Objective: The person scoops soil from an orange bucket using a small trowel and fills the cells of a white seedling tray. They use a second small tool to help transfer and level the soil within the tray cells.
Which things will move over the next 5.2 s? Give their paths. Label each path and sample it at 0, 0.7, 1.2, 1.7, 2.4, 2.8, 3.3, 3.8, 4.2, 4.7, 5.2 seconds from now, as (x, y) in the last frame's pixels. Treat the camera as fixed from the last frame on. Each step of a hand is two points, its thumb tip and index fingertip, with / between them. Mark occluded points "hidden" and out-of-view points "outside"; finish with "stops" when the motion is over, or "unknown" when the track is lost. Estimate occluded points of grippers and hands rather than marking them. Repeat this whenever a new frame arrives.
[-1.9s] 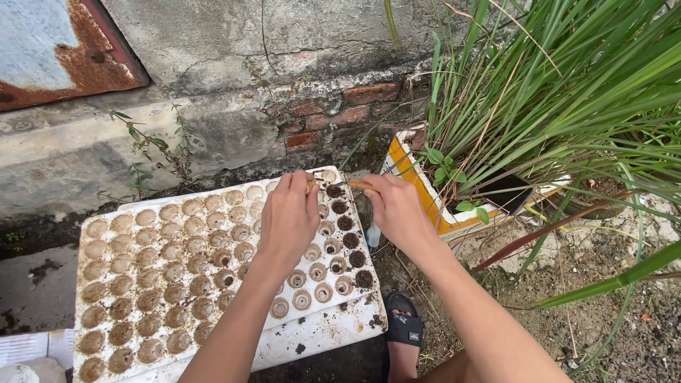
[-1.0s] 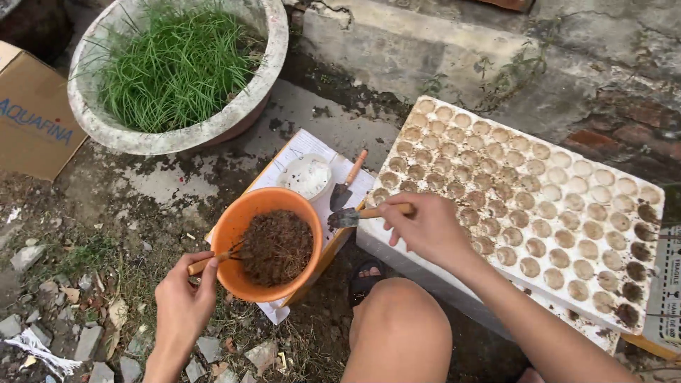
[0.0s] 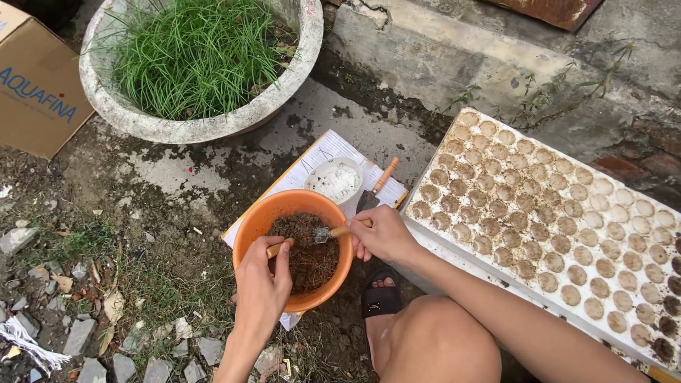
small wooden-handled trowel: (339, 231) (467, 211) outside outside outside outside outside outside outside outside outside
small three-pronged hand rake: (281, 247) (396, 202) outside outside outside outside outside outside (680, 220) outside outside
left hand: (284, 247)/(284, 244) (401, 201)/(403, 207) outside outside outside outside outside outside outside/(675, 214) outside outside
right hand: (347, 223)/(344, 239) (486, 206)/(473, 213) outside outside outside outside outside outside outside outside outside

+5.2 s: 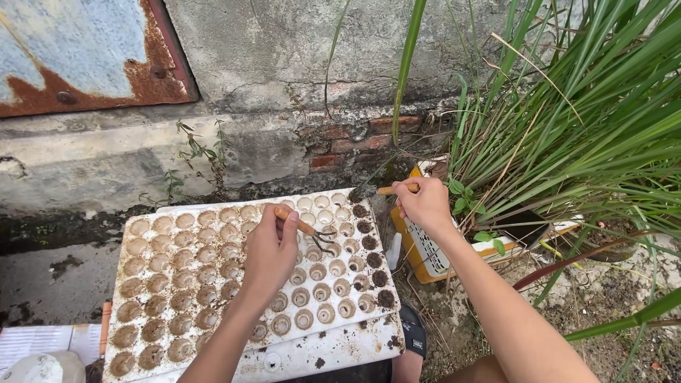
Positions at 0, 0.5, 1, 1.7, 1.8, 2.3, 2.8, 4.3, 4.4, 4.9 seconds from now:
small wooden-handled trowel: (386, 190) (384, 195) (381, 191) (382, 192) (383, 191) (381, 195) (380, 189) (388, 210) stops
small three-pronged hand rake: (304, 227) (304, 230) (304, 233) (304, 237) (305, 237) (305, 236) (306, 238) (312, 258) (312, 257) (301, 248)
left hand: (298, 218)/(301, 224) (299, 218)/(302, 224) (297, 223)/(302, 231) (300, 227)/(303, 234) (301, 226)/(304, 234) (303, 226)/(305, 234) (302, 230)/(303, 237) (312, 245)/(312, 254) (311, 244)/(311, 253) (299, 240)/(299, 246)
right hand: (398, 188)/(392, 197) (391, 195)/(388, 200) (382, 193)/(382, 195) (392, 198)/(385, 190) (394, 198)/(387, 190) (393, 200)/(384, 193) (390, 195)/(383, 187) (396, 212)/(389, 209) (394, 209)/(388, 210) (397, 214)/(392, 210)

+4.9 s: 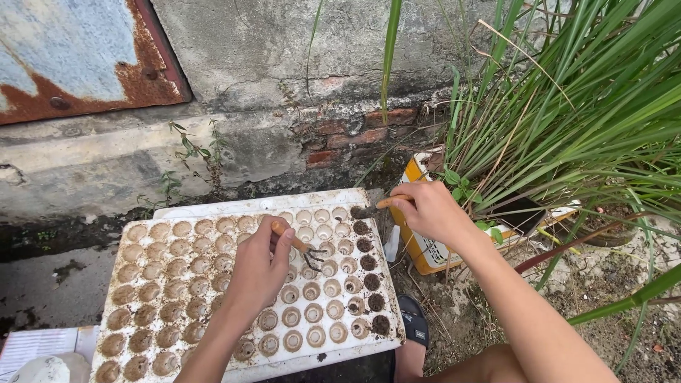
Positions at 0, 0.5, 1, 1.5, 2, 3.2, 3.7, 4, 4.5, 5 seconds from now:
small wooden-handled trowel: (384, 203) (383, 219) (374, 205) outside hidden outside outside (142, 367) (401, 217) (393, 210)
small three-pronged hand rake: (297, 243) (300, 243) (185, 267) outside outside outside outside outside (296, 218) (349, 201)
left hand: (294, 235)/(295, 241) (297, 233)/(298, 239) (156, 271)/(162, 266) outside outside outside outside outside (273, 214)/(280, 214) (351, 199)/(353, 199)
right hand: (391, 206)/(387, 202) (395, 221)/(385, 212) (388, 209)/(383, 199) outside outside outside outside (164, 348)/(159, 355) (419, 218)/(410, 217) (395, 209)/(394, 219)

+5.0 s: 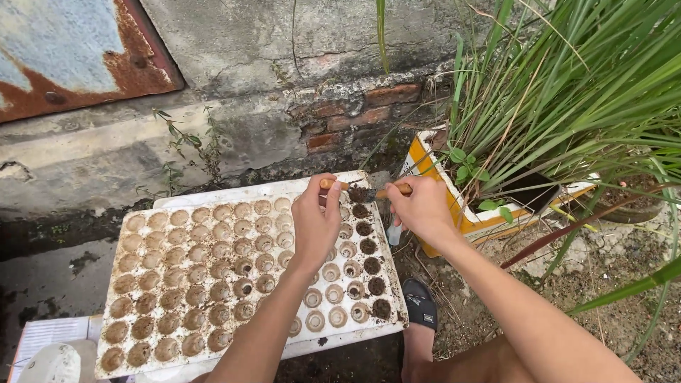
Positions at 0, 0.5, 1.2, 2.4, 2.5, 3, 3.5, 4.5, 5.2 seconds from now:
small wooden-handled trowel: (385, 193) (391, 186) (391, 191) (396, 192) (396, 198) (394, 197) (387, 196) (401, 205) (392, 208)
small three-pronged hand rake: (336, 185) (336, 186) (319, 180) (339, 189) (342, 188) (347, 190) (349, 192) (335, 188) (338, 199)
left hand: (338, 183)/(342, 183) (340, 189)/(343, 187) (321, 181)/(323, 181) (345, 192)/(347, 191) (347, 192)/(348, 189) (354, 195)/(354, 189) (354, 196)/(354, 191) (341, 190)/(344, 186) (341, 204)/(343, 203)
right hand: (388, 192)/(386, 202) (398, 184)/(393, 190) (398, 185)/(392, 200) (403, 193)/(399, 195) (403, 195)/(399, 197) (400, 193)/(397, 200) (396, 205)/(390, 195) (405, 215)/(402, 207) (398, 219)/(395, 213)

